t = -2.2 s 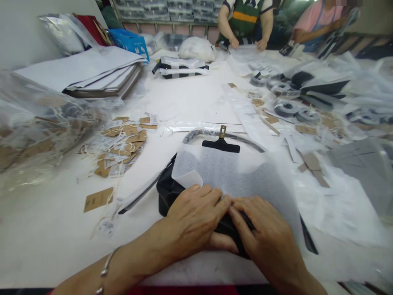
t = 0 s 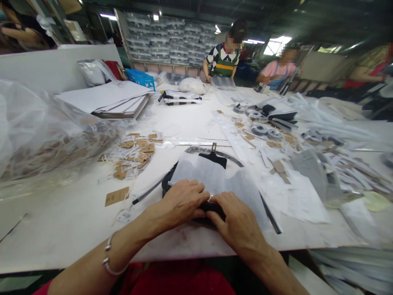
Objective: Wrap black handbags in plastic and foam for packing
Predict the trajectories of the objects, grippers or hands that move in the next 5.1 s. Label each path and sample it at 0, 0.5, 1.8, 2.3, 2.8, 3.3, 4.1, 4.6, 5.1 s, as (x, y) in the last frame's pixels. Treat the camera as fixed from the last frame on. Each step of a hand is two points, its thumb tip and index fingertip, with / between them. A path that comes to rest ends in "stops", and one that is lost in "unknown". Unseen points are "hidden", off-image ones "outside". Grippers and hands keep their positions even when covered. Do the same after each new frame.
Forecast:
black handbag with gold clasp: (215, 193) (214, 191) (212, 197) (212, 195) (211, 196) (212, 199) stops
thin translucent white wrapping sheet: (218, 182) (217, 182) (213, 187) (213, 186) (212, 186) (212, 189) stops
left hand: (204, 216)/(202, 202) (206, 196)/(206, 198) (213, 187)/(206, 175) (206, 174)/(200, 171) (209, 176)/(202, 172) (207, 174)/(202, 174) (208, 174)/(202, 174) (209, 173)/(202, 175) (208, 174)/(206, 171)
right hand: (212, 210)/(210, 203) (205, 217)/(207, 203) (212, 181)/(217, 172) (212, 180)/(217, 174) (212, 179)/(216, 177) (210, 175)/(218, 179) (212, 174)/(219, 181) (213, 172)/(219, 182) (214, 175)/(214, 174)

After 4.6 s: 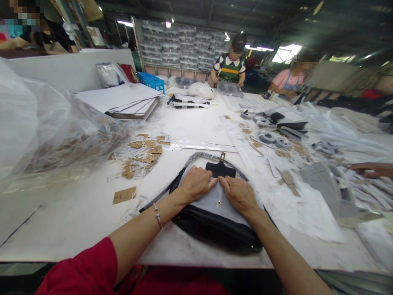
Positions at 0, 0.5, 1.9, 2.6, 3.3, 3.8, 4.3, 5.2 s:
thin translucent white wrapping sheet: (219, 197) (220, 198) (220, 198) (220, 200) (222, 203) stops
left hand: (216, 179)/(208, 181) (214, 180)/(213, 176) (210, 175)/(212, 174) (209, 177)/(213, 176) (214, 202)/(219, 195) (213, 253)/(220, 224) (215, 251)/(218, 226) (219, 243)/(215, 230)
right hand: (220, 178)/(226, 189) (221, 181)/(221, 180) (233, 180)/(234, 169) (233, 184)/(235, 171) (227, 189)/(223, 184) (225, 206)/(215, 202) (221, 216)/(216, 215) (220, 212)/(214, 211)

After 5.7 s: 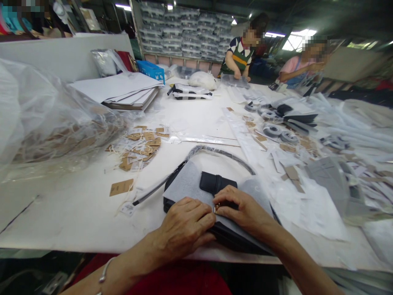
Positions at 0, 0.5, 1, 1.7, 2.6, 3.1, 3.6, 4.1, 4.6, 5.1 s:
black handbag with gold clasp: (218, 206) (218, 206) (220, 212) (220, 212) (219, 213) (220, 214) (220, 214) (223, 209) stops
thin translucent white wrapping sheet: (220, 200) (220, 200) (222, 206) (222, 205) (221, 208) (222, 211) (222, 211) (224, 207) stops
left hand: (217, 234)/(214, 223) (216, 236)/(212, 222) (210, 239)/(215, 228) (209, 243)/(212, 231) (212, 244)/(213, 234) (219, 247)/(222, 242) (220, 236)/(228, 225) (224, 236)/(228, 229) (224, 230)/(227, 226) (224, 240)/(224, 238)
right hand: (219, 209)/(214, 207) (218, 207)/(213, 207) (220, 219)/(212, 212) (217, 216)/(212, 215) (216, 216)/(213, 212) (216, 218)/(213, 218) (215, 210)/(212, 213) (221, 210)/(217, 214) (218, 207)/(219, 209) (221, 211)/(220, 219)

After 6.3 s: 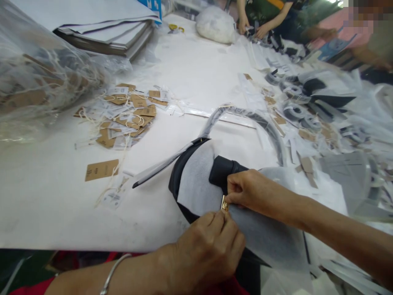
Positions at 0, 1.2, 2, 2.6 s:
black handbag with gold clasp: (230, 206) (234, 206) (240, 194) (238, 194)
thin translucent white wrapping sheet: (233, 205) (237, 204) (245, 187) (242, 187)
left hand: (236, 239)/(237, 232) (233, 241)/(236, 236) (207, 199)/(204, 196) (217, 206)/(224, 206)
right hand: (229, 200)/(236, 202) (229, 204)/(232, 211) (252, 223)/(252, 213) (257, 227)/(253, 203)

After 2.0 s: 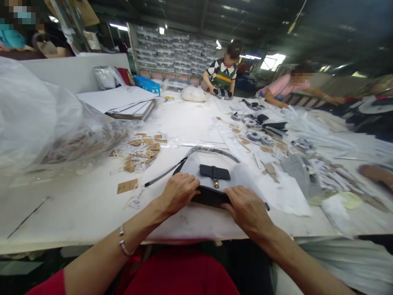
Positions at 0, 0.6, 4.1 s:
left hand: (197, 191)/(195, 188) (203, 193)/(208, 194) unknown
right hand: (228, 202)/(226, 195) (235, 208)/(228, 190) outside

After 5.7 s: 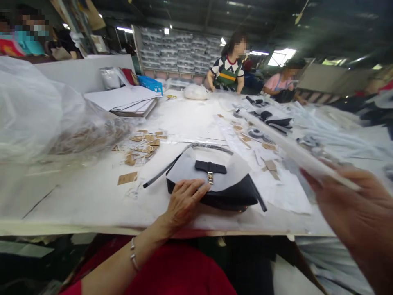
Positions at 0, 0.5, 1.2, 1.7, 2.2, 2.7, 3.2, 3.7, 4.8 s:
black handbag with gold clasp: (211, 182) (205, 180) (209, 179) (208, 181) (208, 180) (210, 186) (212, 194) (212, 189) (211, 182)
thin translucent white wrapping sheet: (210, 174) (206, 173) (210, 174) (210, 176) (210, 176) (213, 182) (215, 190) (215, 187) (213, 178)
white foam strip: (298, 151) (208, 174) (213, 178) (209, 180) (208, 180) (210, 183) (211, 193) (212, 189) (212, 181)
left hand: (200, 194)/(211, 186) (200, 196)/(209, 187) (198, 188)/(205, 179) (198, 189)/(205, 182) (203, 188)/(210, 185) (217, 201)/(213, 184) (219, 216)/(213, 194) (204, 193)/(212, 187) (208, 191)/(213, 186)
right hand: (299, 172)/(298, 162) (233, 182)/(231, 185) (231, 192)/(229, 184) (214, 192)/(210, 176) (216, 194)/(208, 180) (216, 191)/(210, 183) (210, 207)/(210, 190) (221, 202)/(212, 188) (215, 196)/(215, 185)

